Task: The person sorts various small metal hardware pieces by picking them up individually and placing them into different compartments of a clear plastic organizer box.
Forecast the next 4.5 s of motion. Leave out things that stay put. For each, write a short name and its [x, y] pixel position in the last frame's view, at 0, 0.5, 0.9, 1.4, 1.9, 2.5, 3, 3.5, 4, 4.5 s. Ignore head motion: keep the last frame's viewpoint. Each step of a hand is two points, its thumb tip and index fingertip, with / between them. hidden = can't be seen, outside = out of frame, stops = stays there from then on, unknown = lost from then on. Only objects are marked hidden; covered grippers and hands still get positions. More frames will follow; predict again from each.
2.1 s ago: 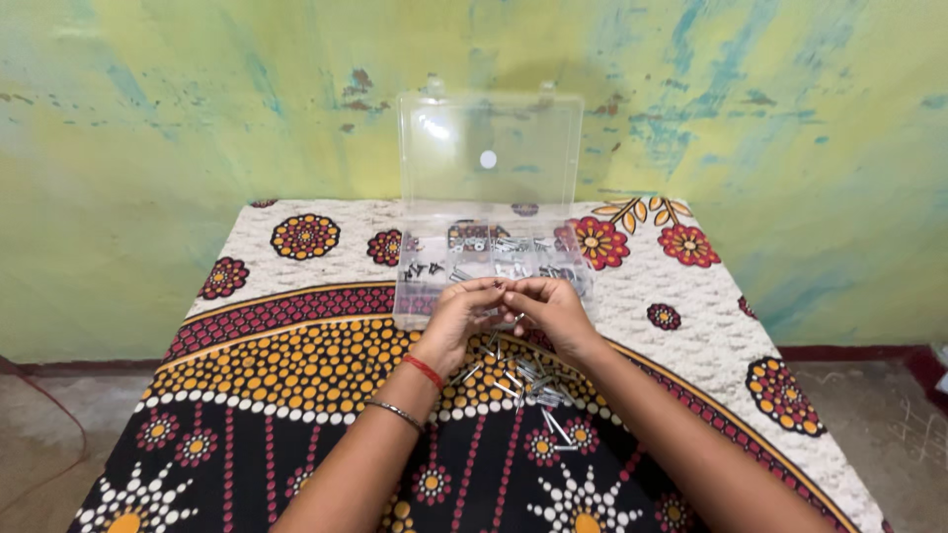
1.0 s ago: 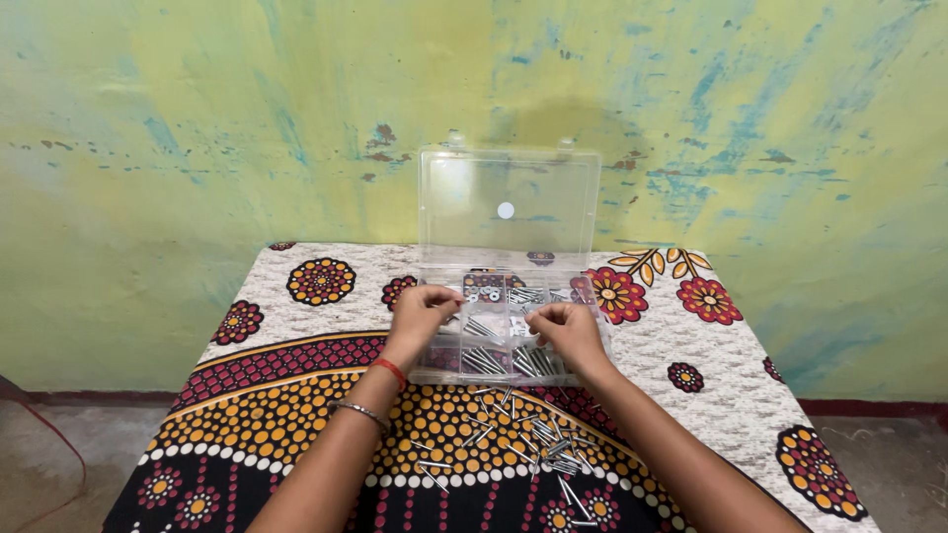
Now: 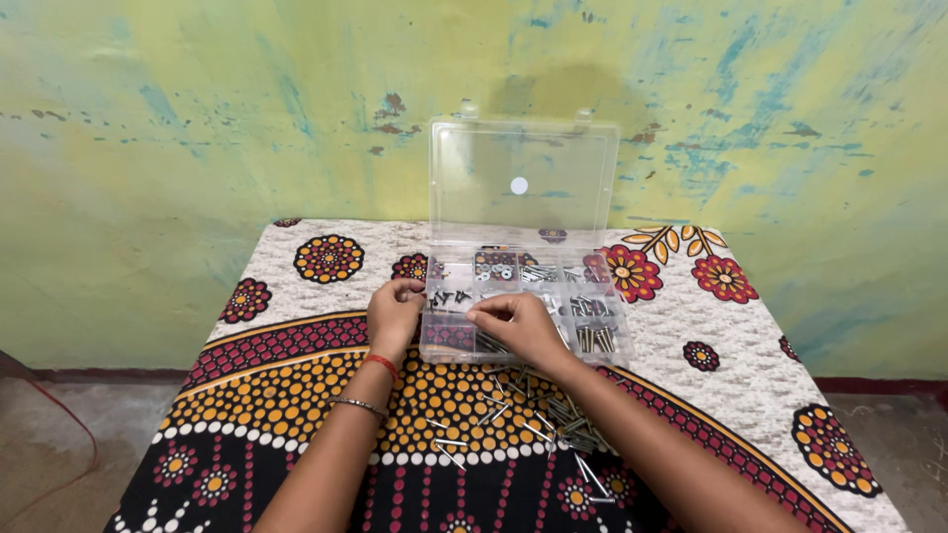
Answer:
small bunch of silver screws: hidden hidden hidden hidden [516, 399] [533, 380] [545, 381] [555, 376] stops
left hand: [424, 297]/[423, 288] [470, 334]/[476, 328] [492, 391]/[494, 371] [506, 403]/[502, 395] [514, 405]/[520, 393] [525, 390]/[530, 382] [543, 389]/[549, 381] [547, 376]/[554, 374] [561, 369]/[566, 375] [562, 371]/[570, 375]
right hand: [475, 317]/[473, 314] [502, 362]/[500, 364] [539, 389]/[527, 367] [538, 405]/[541, 397] [546, 404]/[553, 397] [546, 410]/[555, 402] [551, 389]/[552, 384] [566, 389]/[574, 384] [591, 416]/[591, 404] [597, 396]/[598, 394]

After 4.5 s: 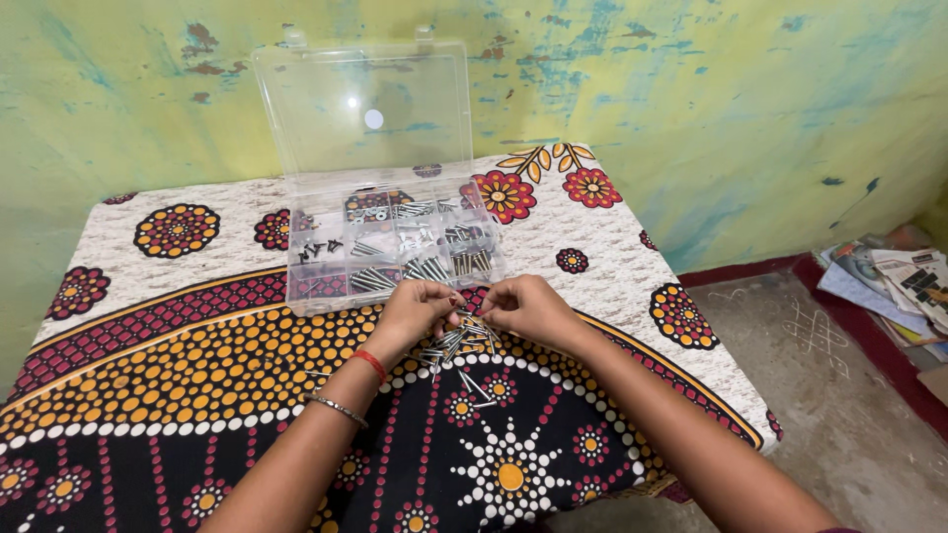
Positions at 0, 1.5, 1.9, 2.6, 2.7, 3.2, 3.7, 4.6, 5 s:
small bunch of silver screws: [455, 305] [462, 309] [469, 298] [471, 290] [468, 290] [464, 286] [455, 278] [400, 260] [364, 275]
left hand: [453, 301]/[463, 304] [460, 306]/[463, 313] [463, 299]/[474, 304] [464, 292]/[473, 300] [462, 293]/[471, 299] [461, 290]/[467, 300] [456, 284]/[463, 287] [385, 253]/[389, 258] [311, 269]/[299, 261]
right hand: [486, 317]/[488, 316] [485, 348]/[491, 342] [484, 297]/[486, 304] [473, 294]/[472, 280] [473, 295]/[469, 285] [473, 290]/[463, 279] [470, 279]/[461, 270] [412, 257]/[412, 254] [367, 272]/[368, 270]

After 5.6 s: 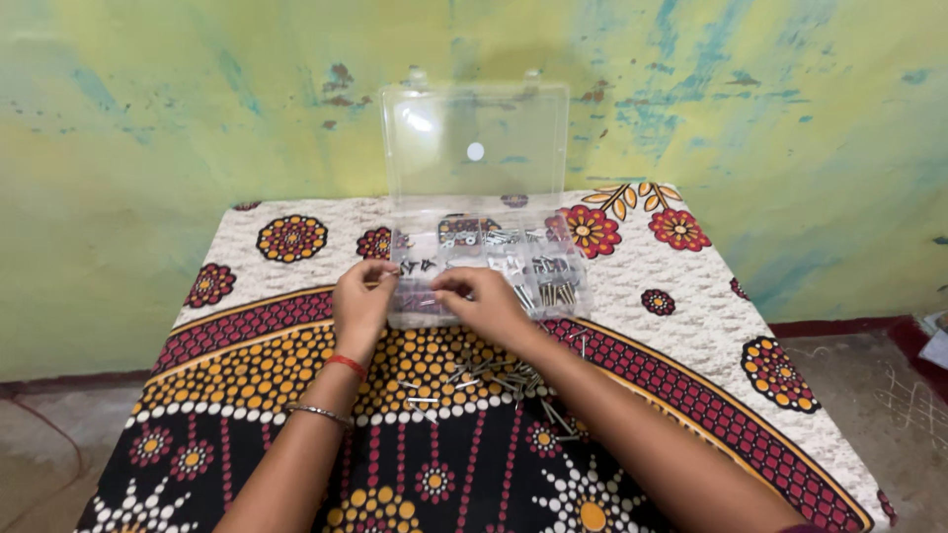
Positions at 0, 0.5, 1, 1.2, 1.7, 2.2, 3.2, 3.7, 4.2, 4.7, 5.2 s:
small bunch of silver screws: hidden hidden hidden hidden [492, 334] [489, 335] [488, 337] [487, 336] [484, 286] [495, 258] [530, 237]
left hand: [392, 276]/[393, 269] [467, 364]/[469, 354] [486, 363]/[480, 359] [490, 365]/[481, 361] [483, 338]/[486, 341] [484, 336]/[487, 328] [480, 336]/[484, 309] [485, 332]/[487, 298] [482, 282]/[483, 269] [486, 252]/[492, 247] [453, 244]/[452, 234]
right hand: [437, 295]/[433, 286] [495, 370]/[491, 360] [503, 371]/[512, 365] [508, 363]/[516, 357] [504, 341]/[498, 329] [501, 333]/[495, 326] [495, 332]/[492, 323] [495, 326]/[491, 322] [495, 287]/[488, 299] [504, 262]/[501, 268] [531, 240]/[537, 245]

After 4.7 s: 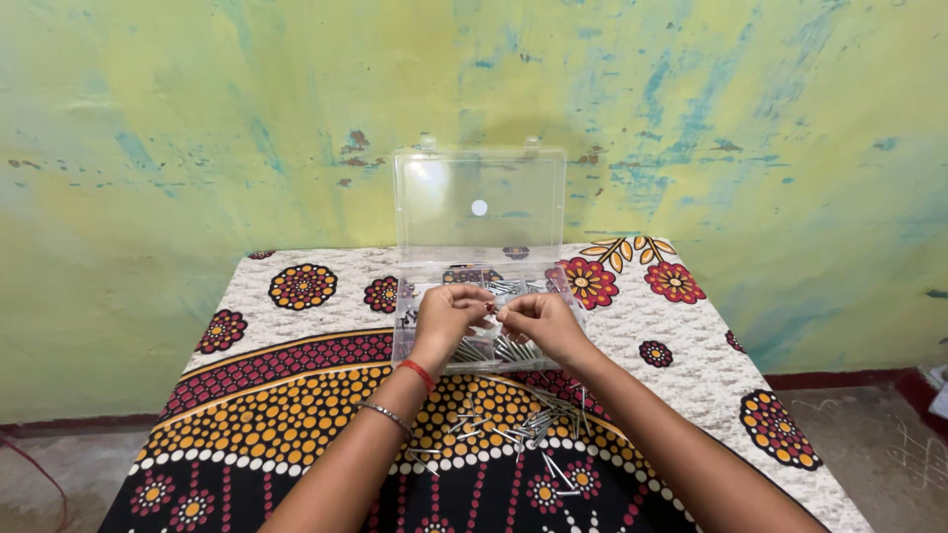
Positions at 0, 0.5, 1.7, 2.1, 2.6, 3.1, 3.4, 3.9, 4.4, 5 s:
small bunch of silver screws: [493, 311] [527, 290] [545, 269] [546, 273] hidden hidden hidden hidden hidden hidden
small bunch of silver screws: hidden hidden hidden hidden hidden hidden hidden [498, 407] [465, 393] [485, 401]
left hand: [485, 306]/[491, 300] [452, 296]/[452, 286] [397, 308]/[392, 293] [399, 299]/[391, 289] [465, 346]/[471, 339] [490, 443]/[495, 416] [494, 435]/[491, 425] [495, 413]/[495, 411] [461, 402]/[468, 393] [488, 416]/[499, 407]
right hand: [502, 315]/[500, 321] [529, 292]/[534, 297] [549, 273]/[552, 280] [548, 267]/[554, 274] [564, 311]/[562, 315] [528, 449]/[524, 422] [525, 407]/[532, 399] [509, 427]/[506, 420] [509, 449]/[515, 438] [490, 404]/[490, 406]

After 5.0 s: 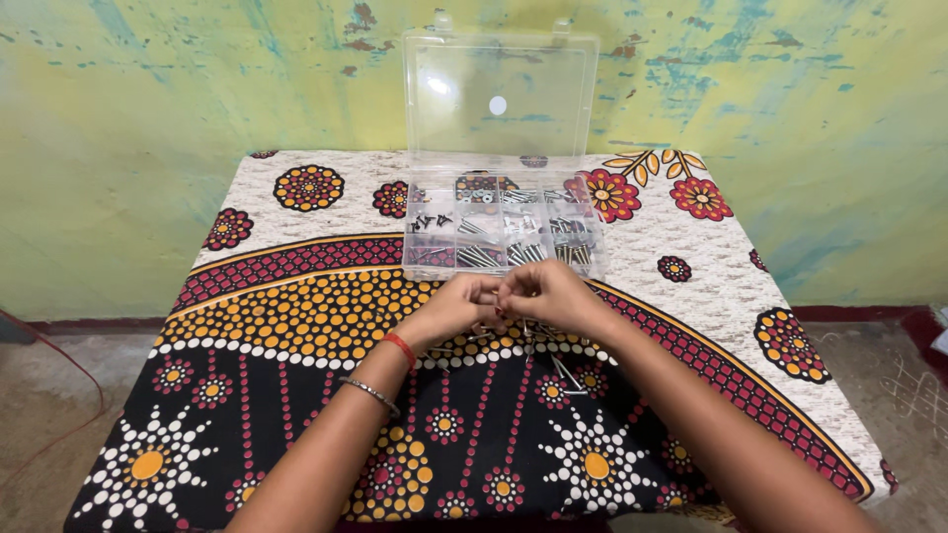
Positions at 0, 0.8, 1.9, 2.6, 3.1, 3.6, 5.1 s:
small bunch of silver screws: [498, 301] [444, 289] [497, 303] [500, 303] [498, 299] [498, 293] [565, 184]
left hand: [500, 317]/[511, 308] [442, 297]/[454, 292] [492, 300]/[505, 301] [496, 291]/[507, 297] [493, 289]/[497, 293] [497, 284]/[505, 282] [521, 190]/[524, 185]
right hand: [503, 302]/[503, 305] [460, 350]/[474, 347] [507, 299]/[503, 295] [506, 288]/[504, 283] [511, 283]/[509, 283] [502, 296]/[500, 307] [572, 195]/[577, 196]

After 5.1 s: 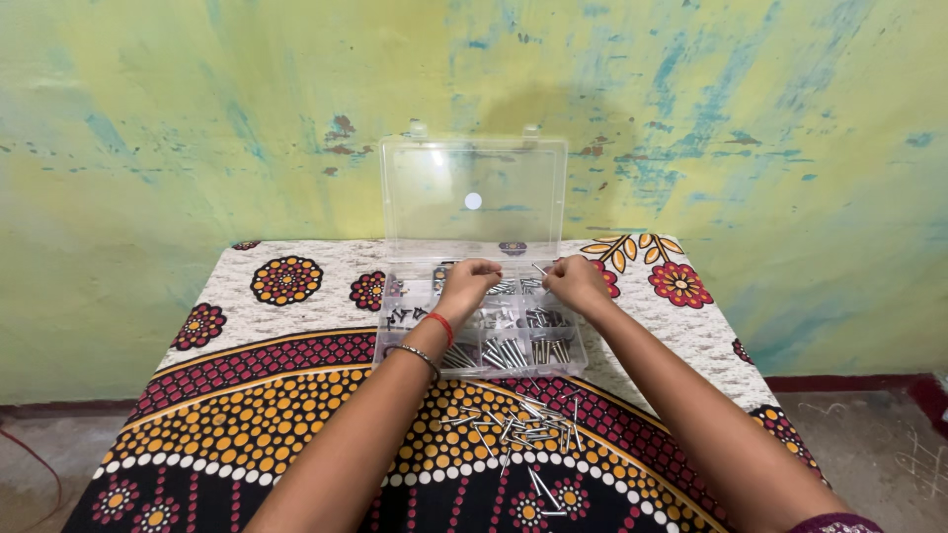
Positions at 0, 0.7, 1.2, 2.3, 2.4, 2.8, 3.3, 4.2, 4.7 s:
small bunch of silver screws: [539, 271] [512, 282] hidden hidden hidden hidden hidden hidden hidden
long silver screw: hidden hidden hidden hidden hidden [510, 406] [517, 403] [482, 391] [486, 397]
left hand: [495, 278]/[499, 272] [477, 286]/[481, 280] [482, 308]/[492, 310] [473, 434]/[471, 406] [477, 454]/[480, 418] [473, 406]/[480, 396] [482, 398]/[489, 392] [471, 390]/[480, 386] [476, 389]/[479, 389]
right hand: [546, 282]/[551, 282] [518, 280]/[520, 279] [515, 314]/[512, 314] [540, 445]/[538, 408] [544, 446]/[538, 412] [521, 408]/[518, 401] [525, 400]/[518, 395] [513, 416]/[510, 412] [506, 405]/[502, 399]

